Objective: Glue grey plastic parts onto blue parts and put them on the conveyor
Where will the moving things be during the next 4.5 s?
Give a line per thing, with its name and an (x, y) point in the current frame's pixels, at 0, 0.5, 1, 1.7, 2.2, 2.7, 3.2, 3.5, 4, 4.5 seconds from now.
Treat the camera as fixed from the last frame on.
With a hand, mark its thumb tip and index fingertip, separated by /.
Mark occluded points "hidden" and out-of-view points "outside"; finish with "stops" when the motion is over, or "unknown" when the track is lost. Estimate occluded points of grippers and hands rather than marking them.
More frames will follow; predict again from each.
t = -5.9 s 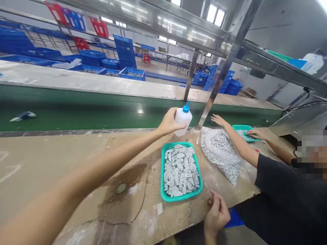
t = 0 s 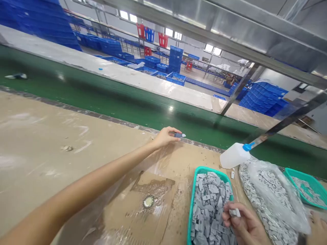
blue plastic part with white tip: (179, 135) (115, 178) (115, 187) (118, 191) (116, 192) (117, 187) (102, 205) (97, 208) (96, 206) (87, 203)
small grey plastic piece: (235, 213) (153, 214) (146, 203) (145, 203) (148, 204) (145, 201) (148, 206) (134, 212) (132, 208) (121, 195)
left hand: (181, 139)/(180, 134) (125, 179)/(129, 170) (125, 188)/(133, 187) (127, 198)/(132, 191) (129, 201)/(133, 192) (126, 194)/(128, 186) (128, 217)/(131, 209) (125, 223)/(128, 213) (124, 217)/(128, 213) (118, 197)/(126, 202)
right hand: (234, 214)/(228, 206) (154, 225)/(154, 215) (152, 212)/(143, 203) (151, 215)/(141, 205) (152, 213)/(146, 204) (153, 213)/(138, 205) (149, 216)/(149, 202) (140, 223)/(131, 211) (142, 222)/(125, 210) (133, 201)/(128, 186)

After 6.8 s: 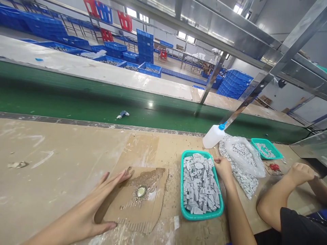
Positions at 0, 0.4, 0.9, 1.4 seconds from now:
left hand: (116, 217)/(124, 176) (115, 217)/(118, 175) (119, 221)/(116, 180) (63, 207)/(107, 178)
right hand: (211, 157)/(214, 161) (216, 155)/(215, 153) (211, 154)/(210, 152) (209, 152)/(209, 148)

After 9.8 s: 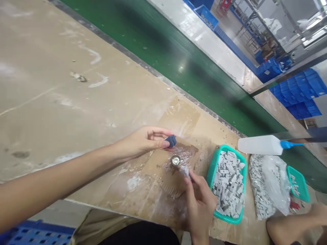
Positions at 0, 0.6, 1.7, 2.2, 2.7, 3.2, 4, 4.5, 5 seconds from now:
blue plastic part with white tip: (171, 141) (163, 138) (166, 164) (164, 162) (166, 159) (160, 159) (157, 142) (159, 138) (181, 78)
small grey plastic piece: (184, 171) (178, 161) (175, 166) (172, 164) (174, 161) (166, 158) (162, 134) (164, 131) hidden
left hand: (174, 145)/(175, 137) (168, 145)/(170, 135) (167, 172)/(174, 165) (167, 170)/(171, 166) (172, 166)/(173, 160) (163, 166)/(170, 160) (159, 140)/(167, 132) (163, 136)/(168, 128) (185, 80)/(181, 76)
right hand: (188, 182)/(189, 173) (179, 169)/(178, 164) (179, 175)/(176, 169) (177, 177)/(173, 166) (170, 175)/(178, 152) (154, 178)/(166, 153) unknown

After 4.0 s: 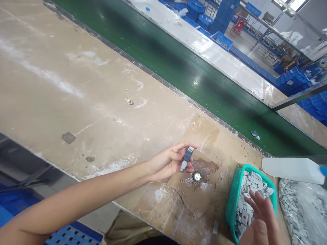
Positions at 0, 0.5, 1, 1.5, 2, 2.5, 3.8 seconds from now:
blue plastic part with white tip: (187, 157) (186, 152) (203, 97) (195, 86) (195, 86) (195, 86) hidden
blue plastic part with white tip: (255, 135) (255, 135) (255, 135) (255, 135) (251, 119) (217, 144) (189, 142)
small grey plastic piece: hidden hidden hidden hidden (270, 183) (267, 221) (198, 177)
left hand: (188, 156)/(194, 148) (190, 152)/(193, 143) (206, 99)/(203, 95) (224, 102)/(221, 96) (242, 121)/(236, 116) (208, 142)/(202, 133) (198, 143)/(198, 139)

